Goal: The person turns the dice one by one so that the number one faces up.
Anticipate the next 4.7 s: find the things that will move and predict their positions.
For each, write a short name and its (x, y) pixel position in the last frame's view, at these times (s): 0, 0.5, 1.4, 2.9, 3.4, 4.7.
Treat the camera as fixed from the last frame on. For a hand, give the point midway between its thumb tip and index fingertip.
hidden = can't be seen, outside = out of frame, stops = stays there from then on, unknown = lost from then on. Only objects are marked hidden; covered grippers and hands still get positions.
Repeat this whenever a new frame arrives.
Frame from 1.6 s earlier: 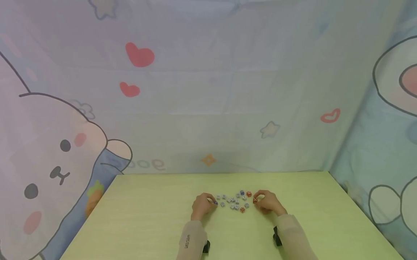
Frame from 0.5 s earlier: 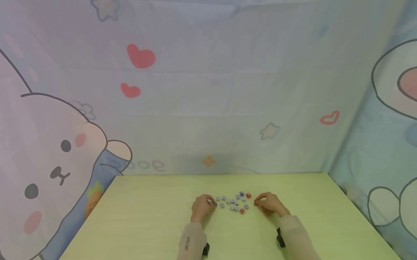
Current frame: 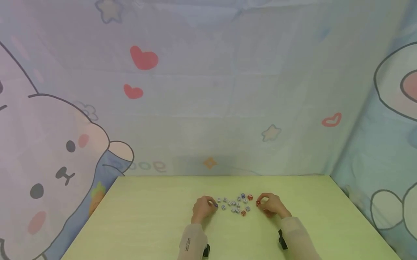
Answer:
right hand: (254, 200) (257, 197) (249, 189) (246, 195) stops

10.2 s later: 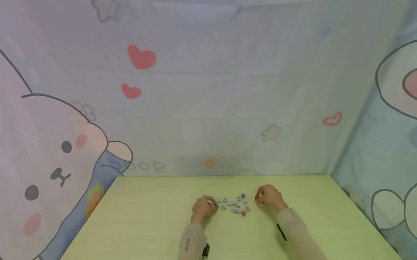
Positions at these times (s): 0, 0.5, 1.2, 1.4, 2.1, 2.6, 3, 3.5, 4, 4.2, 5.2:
right hand: (252, 195) (251, 193) (248, 203) (247, 203) (244, 205) (244, 204) stops

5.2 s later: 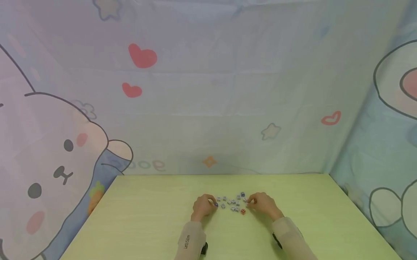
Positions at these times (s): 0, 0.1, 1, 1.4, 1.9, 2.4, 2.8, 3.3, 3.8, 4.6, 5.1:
white die: (247, 205) (247, 205) (247, 204) (249, 202) (252, 196) (251, 197) (251, 198) hidden hidden hidden hidden
right hand: (243, 200) (243, 200) (243, 200) (245, 197) (247, 191) (245, 194) (245, 193) (241, 195) (239, 198) stops

